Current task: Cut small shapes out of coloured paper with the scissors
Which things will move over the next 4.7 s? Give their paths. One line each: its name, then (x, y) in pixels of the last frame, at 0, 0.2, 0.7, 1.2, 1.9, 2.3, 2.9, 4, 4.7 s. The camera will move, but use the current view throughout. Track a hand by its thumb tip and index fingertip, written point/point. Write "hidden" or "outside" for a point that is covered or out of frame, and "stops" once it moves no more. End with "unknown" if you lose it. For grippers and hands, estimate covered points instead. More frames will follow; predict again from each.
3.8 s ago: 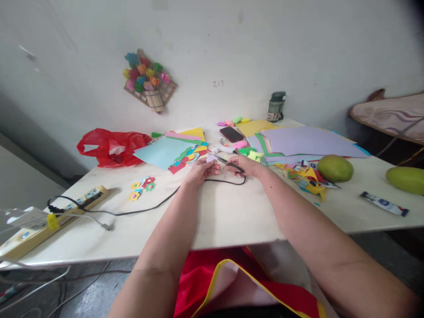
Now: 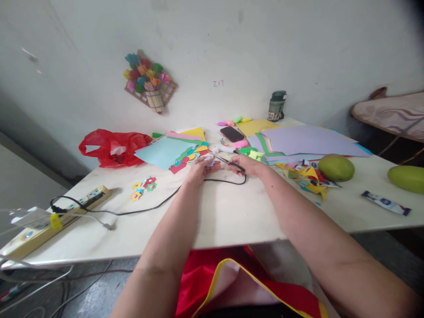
black-handled scissors: (227, 163) (228, 160) (227, 152) (226, 151) (224, 150) (232, 150) (231, 151) (229, 153) (228, 158)
small lilac paper piece: (213, 162) (212, 161) (218, 160) (220, 161) (222, 162) (222, 163) (219, 162) (219, 162) (214, 158)
left hand: (214, 159)/(213, 159) (212, 158)/(215, 156) (216, 157)/(221, 155) (213, 152)/(215, 165) (220, 162)/(215, 154) (223, 164)/(216, 154) (221, 163)/(215, 163) (224, 164)/(217, 165) (217, 158)/(212, 159)
right hand: (223, 167)/(230, 168) (224, 166)/(230, 166) (217, 161)/(223, 156) (222, 162)/(223, 152) (223, 160)/(223, 150) (224, 160)/(228, 152) (224, 160)/(227, 152) (222, 160)/(226, 153) (222, 162)/(228, 165)

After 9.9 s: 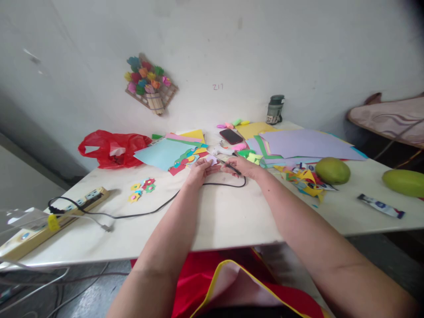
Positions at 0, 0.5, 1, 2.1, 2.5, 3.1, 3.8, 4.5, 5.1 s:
black-handled scissors: (225, 164) (225, 164) (225, 165) (226, 165) (226, 165) (225, 164) (230, 151) stops
small lilac paper piece: (212, 160) (213, 162) (213, 163) (215, 164) (216, 164) (215, 163) (218, 164) stops
left hand: (214, 160)/(212, 162) (214, 161)/(213, 162) (216, 162)/(212, 164) (217, 162)/(212, 166) (217, 163)/(214, 167) (219, 163)/(214, 167) (222, 168)/(215, 170) (220, 165)/(214, 165) (222, 167)/(217, 168)
right hand: (219, 169)/(225, 170) (222, 170)/(225, 171) (225, 171)/(225, 171) (222, 171)/(224, 171) (222, 172)/(225, 172) (223, 170)/(225, 172) (222, 163)/(227, 156) stops

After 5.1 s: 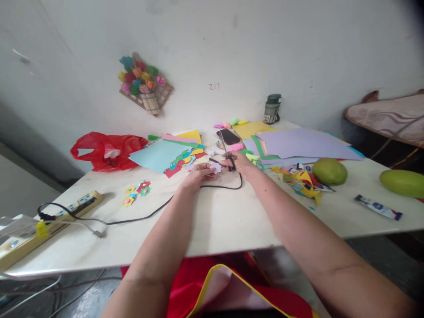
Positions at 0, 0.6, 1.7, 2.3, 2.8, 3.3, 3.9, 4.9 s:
black-handled scissors: (227, 153) (223, 157) (224, 167) stops
small lilac paper piece: (215, 167) (214, 166) (208, 162) stops
left hand: (217, 169)/(213, 170) (218, 167)/(212, 169) (211, 161)/(206, 165) stops
right hand: (217, 162)/(224, 157) (216, 167)/(219, 160) (219, 176)/(227, 174) (218, 175)/(223, 175) stops

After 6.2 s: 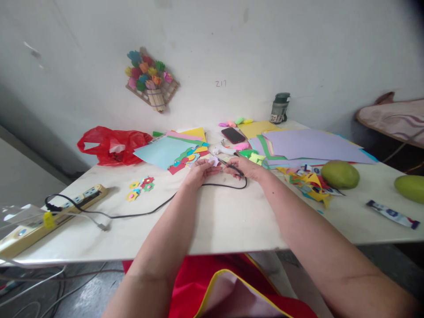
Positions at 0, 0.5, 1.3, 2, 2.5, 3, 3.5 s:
black-handled scissors: (227, 164) (227, 165) (231, 154) (226, 156) (233, 156) (229, 154) (229, 155)
small lilac paper piece: (213, 161) (214, 161) (218, 164) stops
left hand: (216, 161)/(212, 164) (216, 162)/(213, 164) (220, 168)/(215, 167) stops
right hand: (225, 169)/(227, 170) (225, 168)/(227, 170) (225, 164)/(229, 160) (226, 169)/(224, 161) (227, 167)/(229, 158) (224, 167)/(226, 158) (224, 167)/(225, 158)

